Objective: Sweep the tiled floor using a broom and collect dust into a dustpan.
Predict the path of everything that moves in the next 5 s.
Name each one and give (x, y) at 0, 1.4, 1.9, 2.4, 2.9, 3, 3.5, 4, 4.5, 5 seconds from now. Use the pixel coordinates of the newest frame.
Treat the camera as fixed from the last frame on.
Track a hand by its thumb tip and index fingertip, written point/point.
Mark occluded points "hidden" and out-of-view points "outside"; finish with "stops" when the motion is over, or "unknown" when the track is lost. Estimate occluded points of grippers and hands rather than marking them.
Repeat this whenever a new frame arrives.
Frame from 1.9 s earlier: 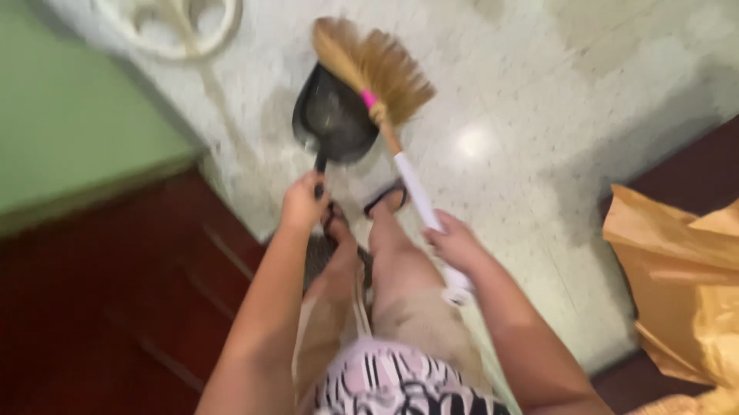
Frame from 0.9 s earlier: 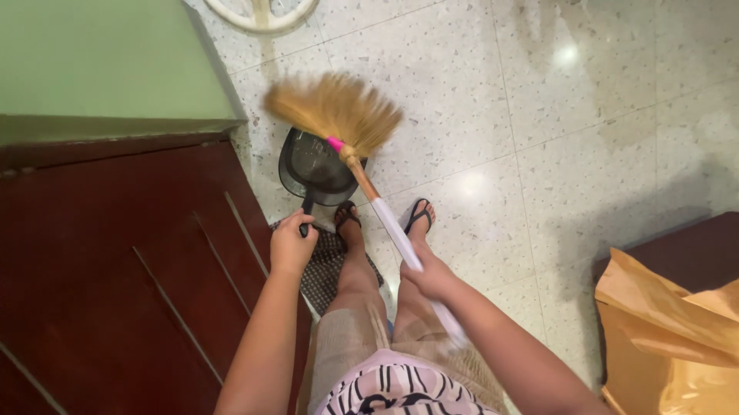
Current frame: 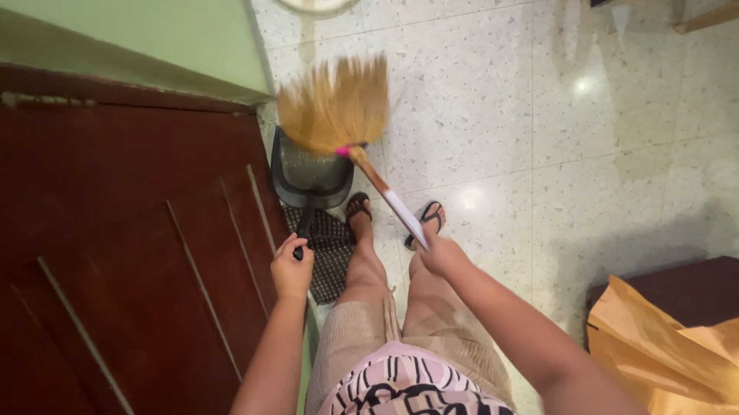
grass broom with white handle: (366, 168) (588, 126) (537, 101) (689, 110) (664, 96) (651, 94) outside (718, 164) outside outside
black dustpan: (312, 173) (442, 143) (509, 90) (621, 54) (666, 34) (670, 33) (707, 81) (735, 120) outside outside
left hand: (305, 247)/(302, 241) (403, 210)/(399, 197) (473, 169)/(465, 155) (579, 109)/(567, 96) (609, 63)/(611, 52) (616, 63)/(617, 54) (659, 83)/(665, 74) (699, 119)/(701, 113) outside outside
right hand: (422, 251)/(422, 223) (557, 245)/(583, 227) (543, 182)/(551, 162) (653, 224)/(672, 211) (613, 149)/(624, 154) (608, 154)/(618, 157) (700, 222)/(714, 233) (692, 224)/(673, 222) outside outside

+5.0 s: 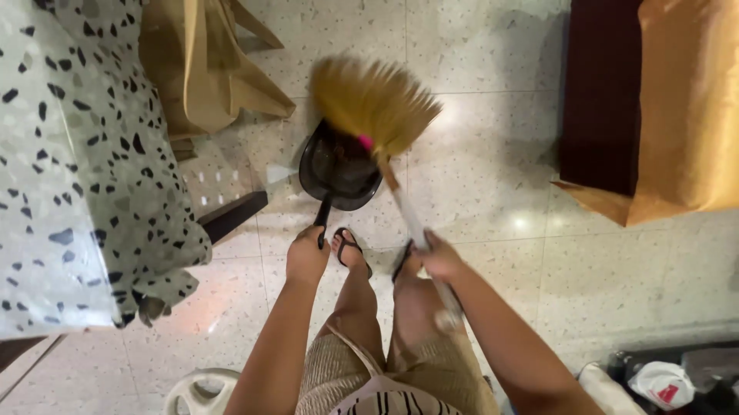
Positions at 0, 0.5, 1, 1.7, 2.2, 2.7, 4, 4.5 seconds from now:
grass broom with white handle: (386, 171) outside (413, 41) outside outside outside outside outside
black dustpan: (338, 168) (356, 94) (360, 38) outside outside outside outside outside
left hand: (326, 240)/(320, 227) (352, 174)/(341, 163) (374, 116)/(362, 110) (340, 8)/(327, 4) outside outside outside outside
right hand: (417, 254)/(427, 229) (504, 131)/(520, 103) (466, 110)/(469, 90) outside outside outside outside outside

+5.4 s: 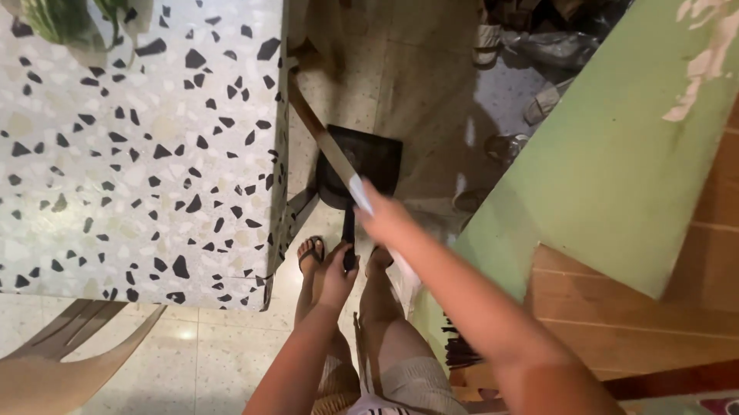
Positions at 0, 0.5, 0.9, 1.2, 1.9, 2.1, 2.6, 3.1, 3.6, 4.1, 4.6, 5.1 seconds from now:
grass broom with white handle: (321, 136) (347, 177) (425, 121) (391, 64) (445, 23) (435, 20) outside outside outside outside outside outside
black dustpan: (361, 168) (345, 162) (355, 155) (362, 137) (373, 75) (389, 56) (394, 5) outside outside outside outside outside
left hand: (358, 258)/(349, 245) (361, 242)/(349, 230) (370, 241)/(364, 219) (372, 219)/(363, 200) (400, 156)/(394, 136) (416, 130)/(409, 113) (436, 96)/(428, 74) (426, 17)/(411, 8) (435, 2)/(427, 0) outside outside outside
right hand: (358, 211)/(366, 179) (404, 287)/(414, 256) (451, 246)/(468, 215) (413, 159)/(428, 129) (462, 149)/(479, 128) (440, 109)/(461, 90) (467, 41)/(482, 25) outside outside outside outside outside

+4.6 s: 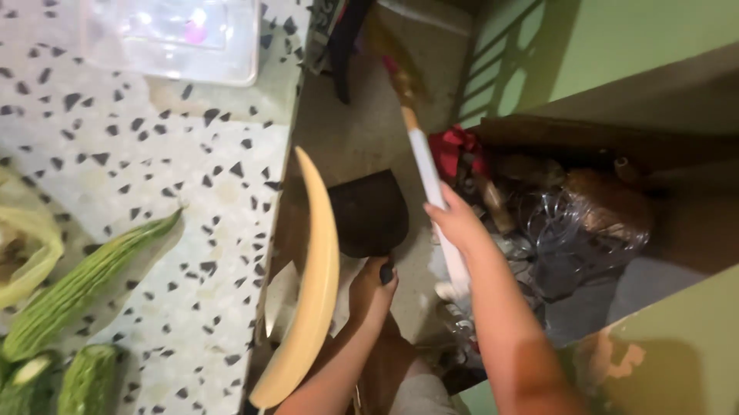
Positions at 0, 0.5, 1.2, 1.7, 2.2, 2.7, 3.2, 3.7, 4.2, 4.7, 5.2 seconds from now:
grass broom with white handle: (410, 118) (377, 103) (429, 77) (402, 187) (381, 279) (383, 311) outside outside outside outside outside
black dustpan: (367, 216) (361, 198) (366, 193) (362, 216) (354, 286) (332, 378) outside outside outside outside outside
left hand: (394, 270)/(386, 258) (397, 276)/(389, 263) (400, 294)/(394, 279) (388, 316)/(381, 297) (360, 371)/(360, 347) outside outside outside outside outside outside
right hand: (425, 208)/(432, 179) (406, 182)/(411, 156) (434, 134)/(439, 123) (423, 261)/(428, 241) (395, 359)/(404, 335) (386, 374)/(397, 352) outside outside outside outside outside

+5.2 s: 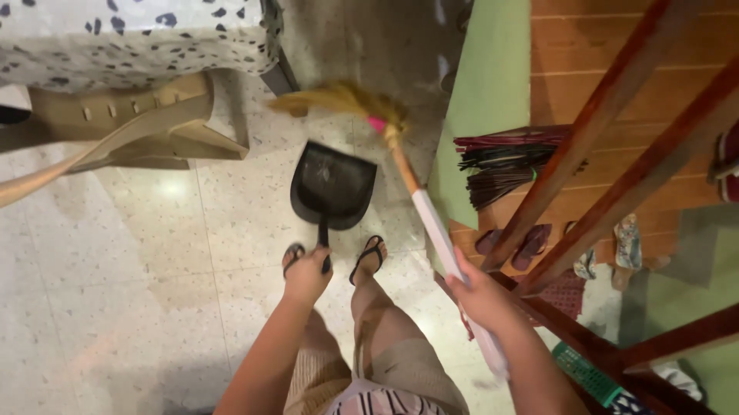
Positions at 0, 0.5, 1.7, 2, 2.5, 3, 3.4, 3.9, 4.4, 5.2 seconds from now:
grass broom with white handle: (404, 167) (359, 222) (300, 321) (336, 301) (232, 334) (316, 316) (227, 325) (344, 362) (321, 376) (368, 387)
black dustpan: (331, 187) (318, 213) (256, 275) (234, 287) (201, 295) (197, 298) (186, 308) (247, 331) (305, 355) (367, 362)
left hand: (327, 265)/(328, 254) (295, 301)/(297, 284) (225, 343)/(221, 325) (168, 351)/(171, 333) (140, 355)/(147, 337) (105, 371)/(116, 351) (97, 378)/(108, 357) (164, 386)/(176, 368) (233, 392)/(246, 375) (301, 352)/(316, 342)
right hand: (446, 281)/(454, 248) (369, 291)/(378, 273) outside (310, 401)/(328, 374) outside/(245, 405) (282, 408)/(306, 381) (216, 411)/(235, 389) outside outside outside

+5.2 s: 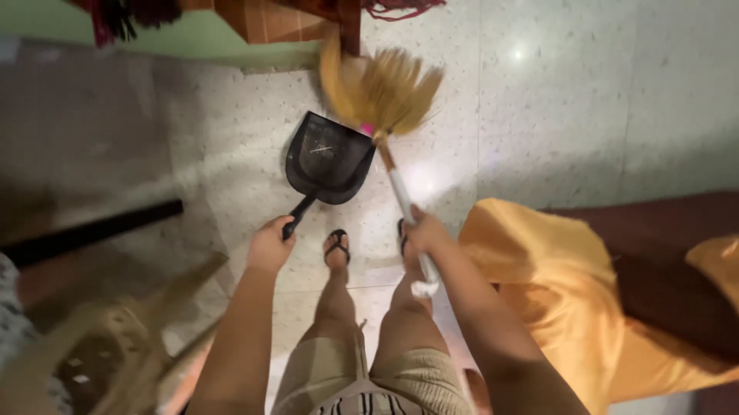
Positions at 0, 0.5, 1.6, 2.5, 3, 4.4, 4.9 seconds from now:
grass broom with white handle: (386, 154) (464, 187) (513, 188) (424, 332) outside outside outside
black dustpan: (328, 159) (326, 171) (378, 200) (370, 275) (371, 373) outside outside
left hand: (293, 233)/(289, 217) (287, 240)/(286, 223) (313, 261)/(321, 244) (338, 315)/(336, 291) (324, 385)/(323, 362) outside outside
right hand: (405, 223)/(416, 206) (464, 302)/(478, 277) (483, 255)/(491, 242) outside/(444, 414) outside outside outside

